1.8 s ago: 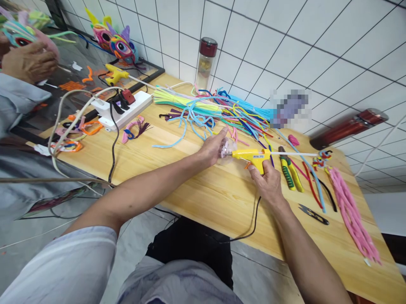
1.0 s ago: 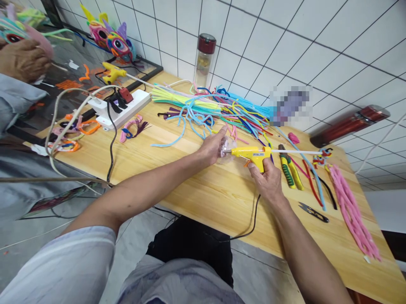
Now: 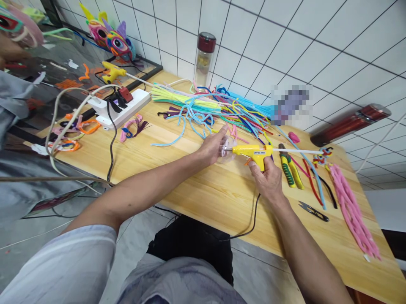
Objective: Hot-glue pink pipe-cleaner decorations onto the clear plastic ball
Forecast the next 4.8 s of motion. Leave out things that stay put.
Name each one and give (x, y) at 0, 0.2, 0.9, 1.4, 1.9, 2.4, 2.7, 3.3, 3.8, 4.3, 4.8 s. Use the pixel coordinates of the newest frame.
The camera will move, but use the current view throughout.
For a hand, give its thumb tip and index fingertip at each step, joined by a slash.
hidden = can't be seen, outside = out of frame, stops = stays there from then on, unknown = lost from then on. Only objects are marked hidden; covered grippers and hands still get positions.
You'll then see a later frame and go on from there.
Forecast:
yellow hot glue gun: (255, 152) (255, 152) (262, 153) (283, 158) (309, 213) (263, 157) (250, 156) (242, 154) (240, 156) stops
clear plastic ball: (228, 148) (228, 148) (227, 148) (227, 145) (230, 146) (231, 137) (233, 128) (234, 126) (234, 129) stops
left hand: (232, 119)/(226, 138) (231, 120)/(226, 138) (231, 119)/(226, 137) (228, 117)/(225, 136) (230, 119)/(226, 138) (229, 117)/(226, 129) (230, 122)/(226, 125) (231, 124)/(228, 123) (228, 125)/(228, 125) stops
right hand: (250, 162)/(255, 165) (250, 162)/(256, 166) (255, 162)/(252, 165) (278, 169)/(261, 169) (287, 222)/(267, 208) (258, 165)/(251, 174) (250, 167)/(251, 148) (246, 166)/(252, 143) (247, 167)/(251, 146) stops

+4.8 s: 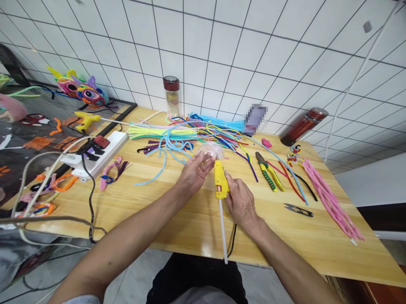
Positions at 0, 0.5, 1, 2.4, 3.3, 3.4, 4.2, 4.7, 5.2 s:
yellow hot glue gun: (220, 180) (221, 180) (223, 181) (220, 183) (224, 180) (224, 180) (232, 177) (284, 164) (276, 194)
clear plastic ball: (211, 155) (212, 155) (212, 155) (213, 155) (213, 154) (213, 154) (215, 151) (213, 158) (211, 169)
left hand: (204, 153)/(205, 152) (204, 153)/(204, 153) (203, 152)/(202, 153) (207, 154)/(206, 154) (210, 154)/(207, 155) (210, 154)/(207, 155) (212, 154)/(207, 156) (205, 151)/(203, 153) (204, 156)/(203, 159)
right hand: (227, 188)/(226, 171) (228, 189)/(227, 171) (229, 189)/(228, 171) (226, 190)/(226, 172) (229, 189)/(229, 171) (229, 189)/(229, 171) (234, 187)/(232, 168) (266, 168)/(260, 171) (269, 187)/(264, 191)

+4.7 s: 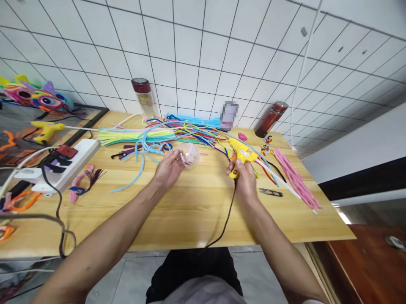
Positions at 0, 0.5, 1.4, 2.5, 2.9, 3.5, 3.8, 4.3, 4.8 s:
yellow hot glue gun: (242, 153) (242, 176) (212, 177) (207, 189) stops
clear plastic ball: (188, 155) (188, 166) (188, 167) (207, 178) (211, 192) (196, 197) (194, 185) (187, 160) (183, 162)
left hand: (180, 150)/(178, 151) (180, 154)/(179, 158) (180, 152)/(178, 156) (205, 182)/(210, 156) (196, 183)/(213, 158) (194, 174)/(201, 171) (191, 165)/(197, 160) (177, 142)/(187, 146) (170, 146)/(185, 152)
right hand: (235, 159)/(232, 163) (241, 176)/(238, 180) (211, 181)/(216, 172) (218, 173)/(219, 173) (227, 199)/(223, 191) (204, 206)/(198, 193) (195, 191)/(189, 191) (186, 175)/(184, 175) (188, 173)/(186, 170)

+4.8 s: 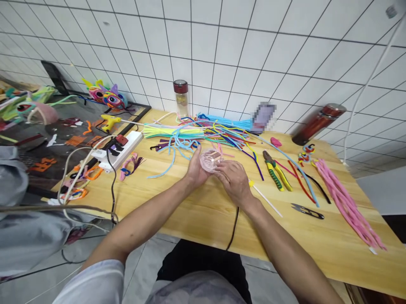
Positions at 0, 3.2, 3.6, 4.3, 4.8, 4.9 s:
clear plastic ball: (211, 160) (216, 162) (216, 161) (224, 165) stops
left hand: (201, 144)/(213, 152) (212, 146)/(219, 152) (220, 158)/(218, 148) (231, 178)/(223, 150) (216, 158)/(219, 149) (215, 156)/(218, 151)

